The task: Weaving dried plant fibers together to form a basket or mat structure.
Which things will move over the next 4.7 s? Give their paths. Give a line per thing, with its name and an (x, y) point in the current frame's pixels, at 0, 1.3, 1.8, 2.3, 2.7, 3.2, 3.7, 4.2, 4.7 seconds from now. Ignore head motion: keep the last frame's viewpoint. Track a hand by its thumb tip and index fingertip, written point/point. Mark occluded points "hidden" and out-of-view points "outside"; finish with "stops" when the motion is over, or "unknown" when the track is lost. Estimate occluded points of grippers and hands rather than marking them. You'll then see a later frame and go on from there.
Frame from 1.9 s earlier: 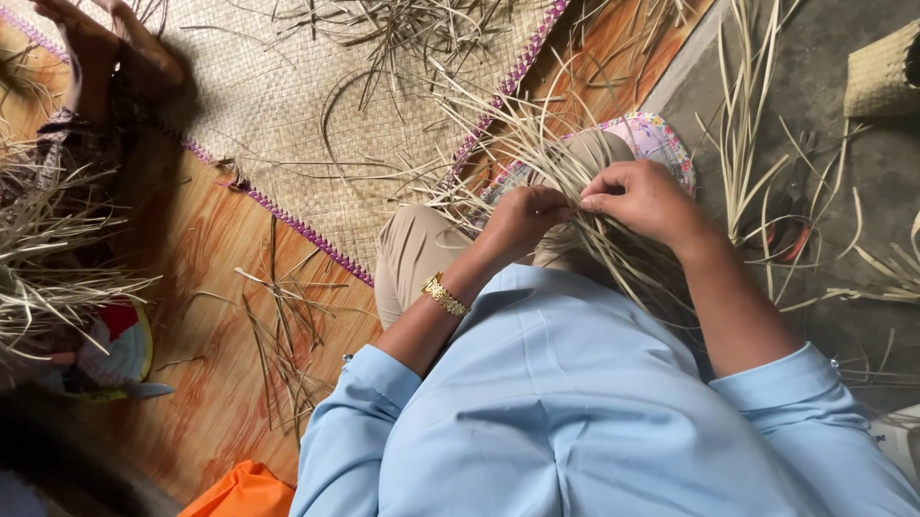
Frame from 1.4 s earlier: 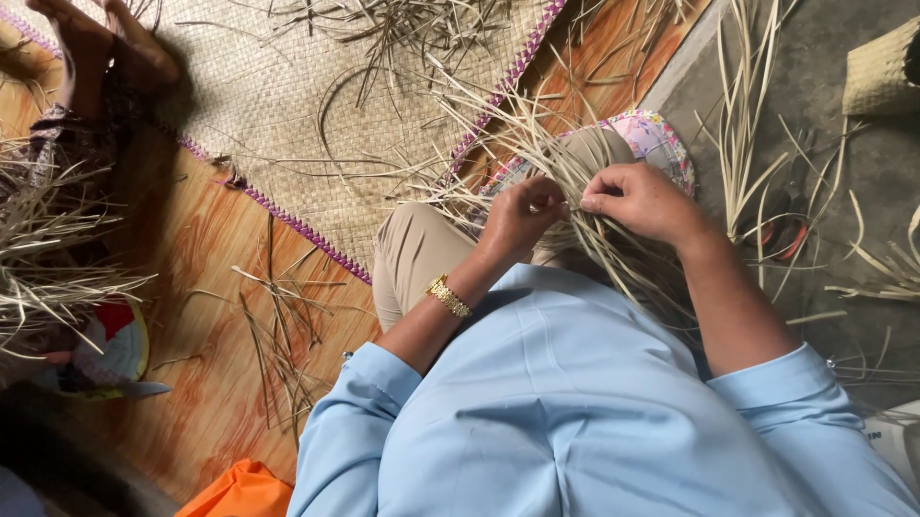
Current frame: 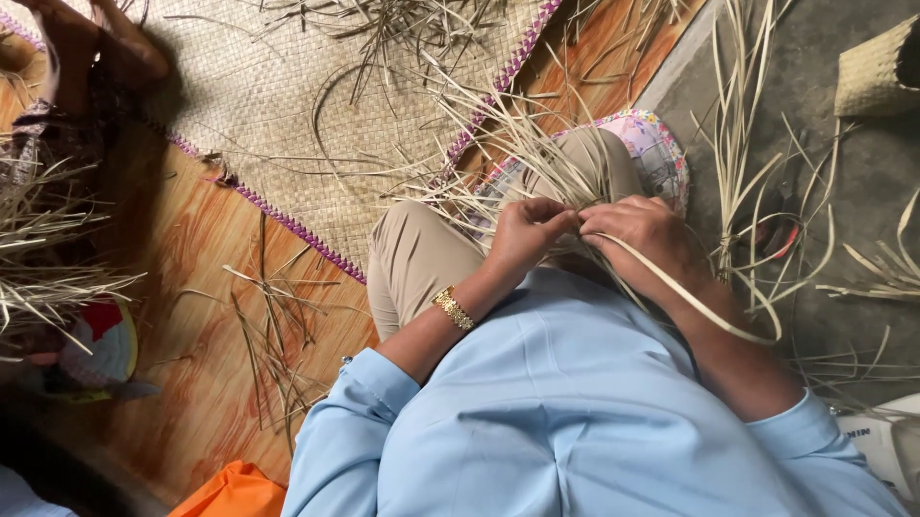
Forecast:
right hand: (585, 238)/(581, 234) (592, 237)/(597, 216) (585, 220)/(583, 216) (587, 209)/(583, 202) (594, 223)/(594, 212) (582, 212)/(578, 210) (585, 210)/(583, 199) (587, 254)/(587, 238) (585, 278)/(590, 279)

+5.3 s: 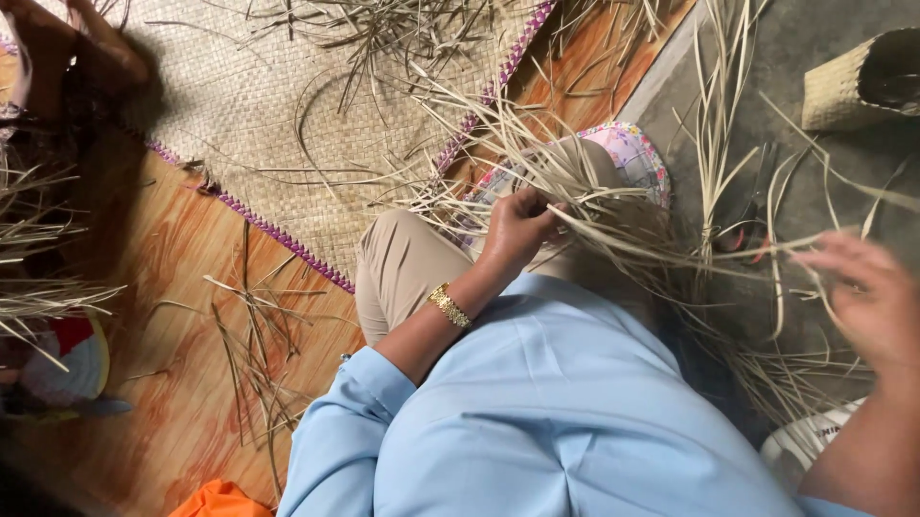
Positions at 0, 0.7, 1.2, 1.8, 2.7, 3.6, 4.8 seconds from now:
partly woven bundle of dried fiber strips: (581, 210) (576, 215) (575, 225) (579, 215) (558, 206) (555, 204) (564, 217)
left hand: (563, 210)/(558, 214) (544, 197)/(540, 201) (469, 185)/(471, 182) (559, 218)/(548, 209) (566, 227)/(567, 220) (571, 227)/(561, 223) (520, 228)/(520, 218)
right hand: (845, 305)/(807, 263) (598, 264)/(603, 265) (582, 267)/(601, 272) (604, 253)/(606, 235) (567, 205)/(557, 183) (541, 218)/(537, 212) (575, 208)/(566, 198)

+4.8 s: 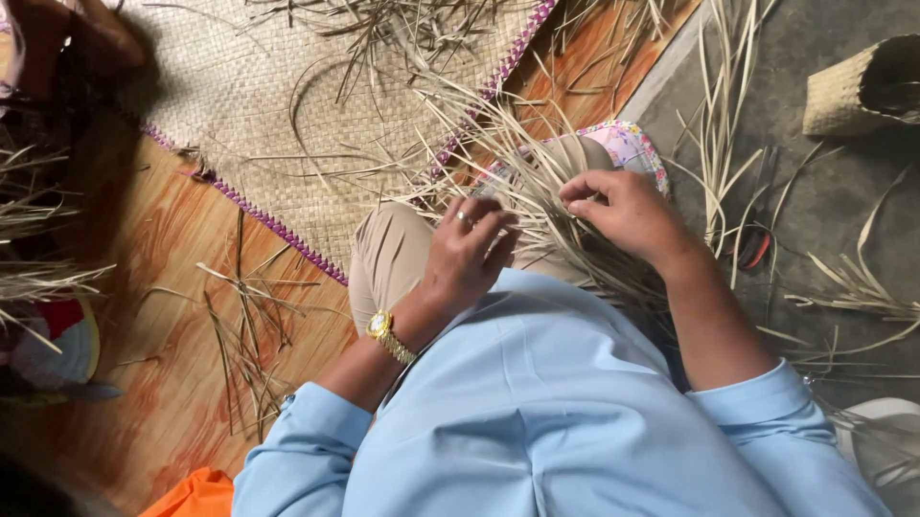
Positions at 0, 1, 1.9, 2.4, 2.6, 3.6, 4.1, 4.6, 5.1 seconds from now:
partly woven bundle of dried fiber strips: (561, 218) (557, 232) (555, 238) (551, 238) (549, 237) (555, 222) (558, 201) (565, 180) (563, 189)
left hand: (517, 229)/(518, 218) (545, 247)/(539, 235) (539, 255)/(543, 247) (532, 261)/(541, 248) (523, 258)/(535, 251) (542, 235)/(541, 224) (546, 217)/(538, 218) (571, 205)/(567, 199) (566, 201)/(562, 194)
right hand: (572, 210)/(564, 199) (578, 237)/(561, 201) (571, 248)/(568, 205) (564, 255)/(561, 206) (562, 252)/(565, 205) (570, 245)/(573, 222) (576, 203)/(578, 193) (579, 192)/(585, 186) (562, 225)/(566, 220)

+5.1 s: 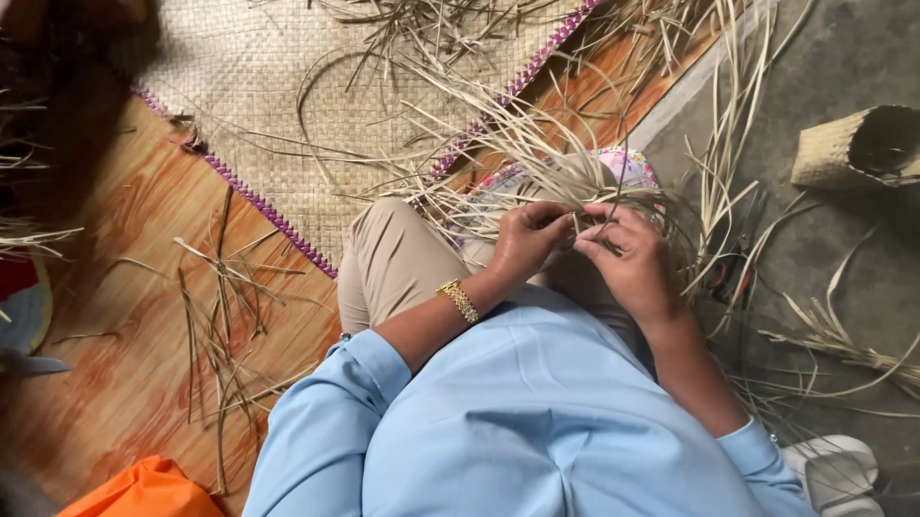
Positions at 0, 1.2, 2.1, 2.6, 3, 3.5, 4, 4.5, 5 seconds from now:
right hand: (575, 244)/(581, 240) (587, 228)/(583, 231) (584, 244)/(589, 231) (578, 238)/(581, 229) (562, 232)/(559, 218) (576, 228)/(585, 219) (581, 250)/(589, 248) (598, 244)/(596, 228) (604, 242)/(592, 243)

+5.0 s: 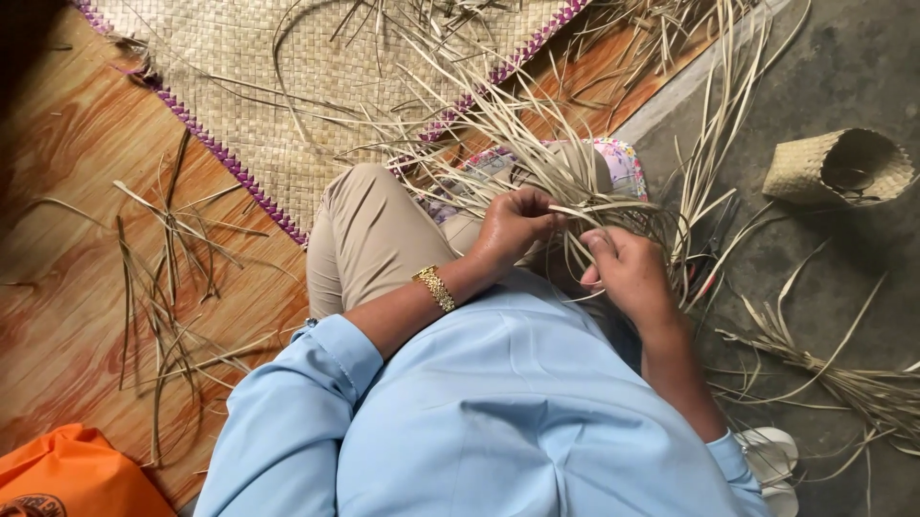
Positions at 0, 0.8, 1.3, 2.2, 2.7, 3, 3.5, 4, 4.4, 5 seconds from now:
left hand: (563, 221)/(556, 210) (566, 226)/(566, 215) (565, 234)/(568, 222) (567, 232)/(561, 225) (571, 229)/(566, 216) (570, 233)/(567, 221) (574, 233)/(572, 218) (576, 235)/(576, 224) (565, 234)/(574, 221) (570, 234)/(568, 225)
right hand: (595, 244)/(583, 243) (576, 238)/(574, 244) (568, 245)/(574, 238) (561, 268)/(578, 269) (589, 248)/(595, 238) (585, 251)/(591, 238) (586, 236)/(585, 239) (586, 250)/(593, 245) (568, 290)/(574, 269) (571, 212)/(588, 207)

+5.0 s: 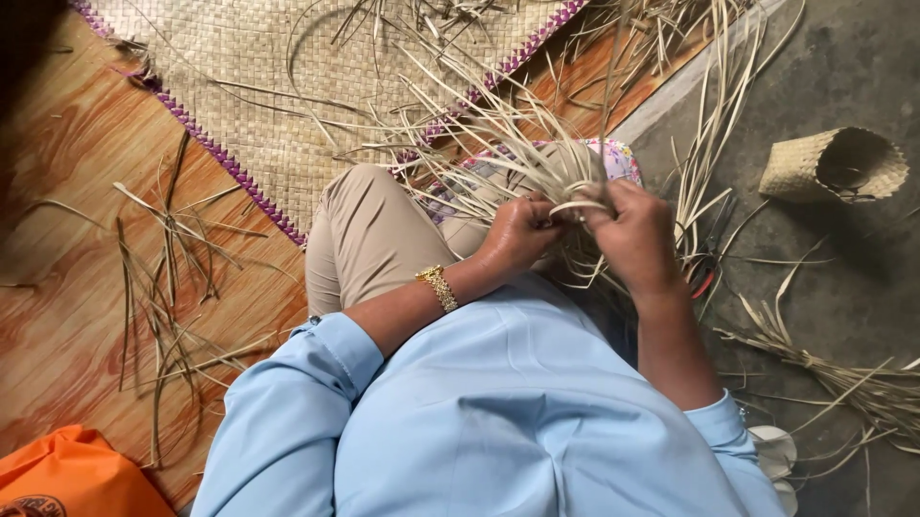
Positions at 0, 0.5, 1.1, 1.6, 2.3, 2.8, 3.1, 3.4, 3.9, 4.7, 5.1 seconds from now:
partly woven bundle of dried fiber strips: (575, 213) (571, 219) (574, 219) (575, 213) (573, 216) (573, 223) (583, 214) (591, 220) (580, 234) (572, 228) (579, 226)
left hand: (569, 232)/(566, 223) (566, 237)/(565, 221) (563, 222)/(562, 218) (566, 233)/(568, 225) (564, 223)/(563, 225) (556, 232)/(561, 224) (559, 219)/(563, 214) (567, 213)/(563, 212) outside (535, 245)/(514, 229) (559, 239)/(539, 233)
right hand: (570, 209)/(586, 204) (567, 267)/(579, 251) (575, 251)/(588, 252) (591, 204)/(591, 204) (584, 227)/(593, 221) (608, 246)/(634, 200) (606, 300)/(597, 277) (589, 270)/(595, 272) (572, 288)/(583, 294) (566, 275)/(570, 273) (565, 274)/(566, 259)

